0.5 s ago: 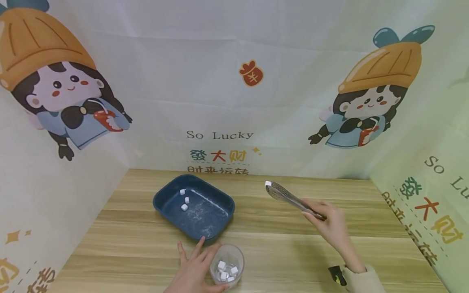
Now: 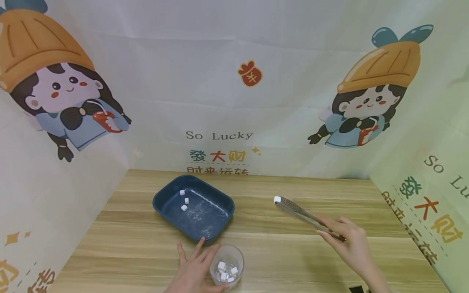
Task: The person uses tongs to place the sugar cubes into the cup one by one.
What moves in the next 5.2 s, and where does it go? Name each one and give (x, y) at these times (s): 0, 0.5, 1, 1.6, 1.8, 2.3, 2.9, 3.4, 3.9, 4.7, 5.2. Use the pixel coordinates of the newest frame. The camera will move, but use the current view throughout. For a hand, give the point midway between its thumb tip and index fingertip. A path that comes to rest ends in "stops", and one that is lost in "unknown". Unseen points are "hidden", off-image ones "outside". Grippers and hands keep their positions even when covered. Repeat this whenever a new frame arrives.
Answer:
metal tongs: (308, 218) (304, 233) (294, 241) (276, 248) (272, 250) (265, 252) (264, 251) (265, 250) (271, 246) (282, 232) (288, 214)
white sugar cube: (277, 199) (271, 215) (255, 226) (238, 241) (234, 245) (228, 252) (230, 265) stops
right hand: (306, 220) (305, 233) (296, 240) (279, 244) (274, 245) (267, 246) (264, 244) (265, 243) (269, 240) (281, 227) (288, 208)

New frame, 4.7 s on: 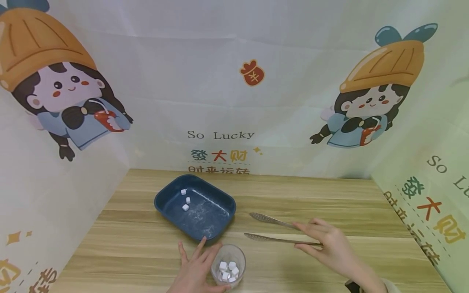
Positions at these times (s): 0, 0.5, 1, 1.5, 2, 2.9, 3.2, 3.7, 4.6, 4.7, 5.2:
metal tongs: (284, 232) (290, 214) (284, 200) (270, 187) (254, 176) (220, 170) (210, 171) (203, 176) (201, 192) (200, 192) (199, 195)
right hand: (283, 228) (290, 208) (285, 196) (273, 184) (257, 173) (225, 165) (215, 166) (206, 170) (205, 187) (204, 187) (201, 188)

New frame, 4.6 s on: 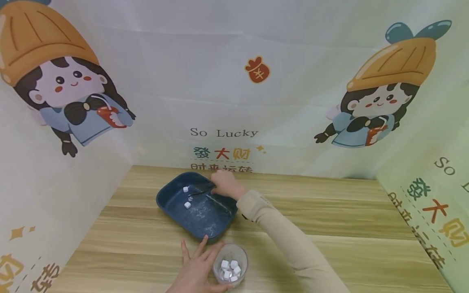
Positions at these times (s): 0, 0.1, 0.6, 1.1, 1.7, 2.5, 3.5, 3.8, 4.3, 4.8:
metal tongs: (203, 190) (203, 190) (201, 193) (203, 192) (206, 187) (222, 178) (271, 175) (283, 179) (301, 187) (320, 200)
white sugar cube: (191, 199) (191, 199) (190, 197) (192, 196) (192, 189) (203, 174) (251, 164) (263, 165) (277, 169) (291, 177)
right hand: (208, 185) (207, 186) (204, 186) (205, 185) (208, 182) (223, 175) (269, 176) (281, 179) (298, 189) (319, 203)

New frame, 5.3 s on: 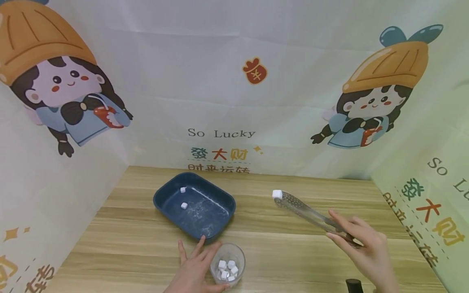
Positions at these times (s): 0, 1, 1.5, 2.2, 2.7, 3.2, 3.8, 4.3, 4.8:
metal tongs: (313, 216) (269, 246) (262, 253) (265, 243) (264, 233) (263, 229) (261, 206) (248, 172) (232, 159)
white sugar cube: (277, 195) (231, 245) (227, 255) hidden hidden hidden hidden hidden hidden
right hand: (315, 218) (274, 238) (265, 242) (265, 235) (269, 227) (265, 225) (264, 208) (251, 177) (234, 163)

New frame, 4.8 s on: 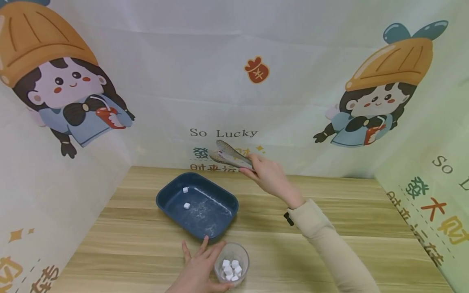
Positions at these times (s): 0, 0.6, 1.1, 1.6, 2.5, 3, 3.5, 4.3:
metal tongs: (234, 159) (210, 166) (202, 178) (198, 189) (198, 201) (198, 201) (200, 198) (211, 185)
white sugar cube: (187, 206) (187, 206) (187, 206) (187, 206) (186, 205) (186, 205) (188, 201) (195, 183)
right hand: (236, 163) (216, 168) (209, 178) (204, 188) (201, 199) (202, 198) (207, 196) (216, 185)

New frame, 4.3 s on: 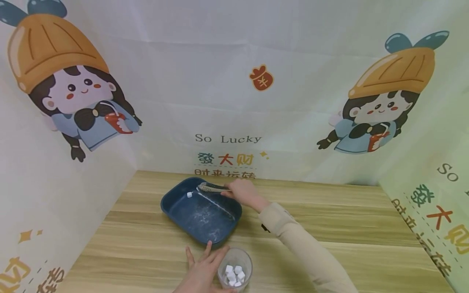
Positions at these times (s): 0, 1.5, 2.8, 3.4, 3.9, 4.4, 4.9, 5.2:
metal tongs: (215, 189) (247, 179) (303, 193) (318, 214) (313, 233) (286, 250) (272, 256) (267, 260)
white sugar cube: (199, 187) (228, 169) (287, 176) (296, 194) (285, 215) (254, 238) (237, 255) (234, 260)
right hand: (220, 189) (246, 185) (298, 198) (314, 217) (310, 237) (288, 247) (274, 251) (268, 252)

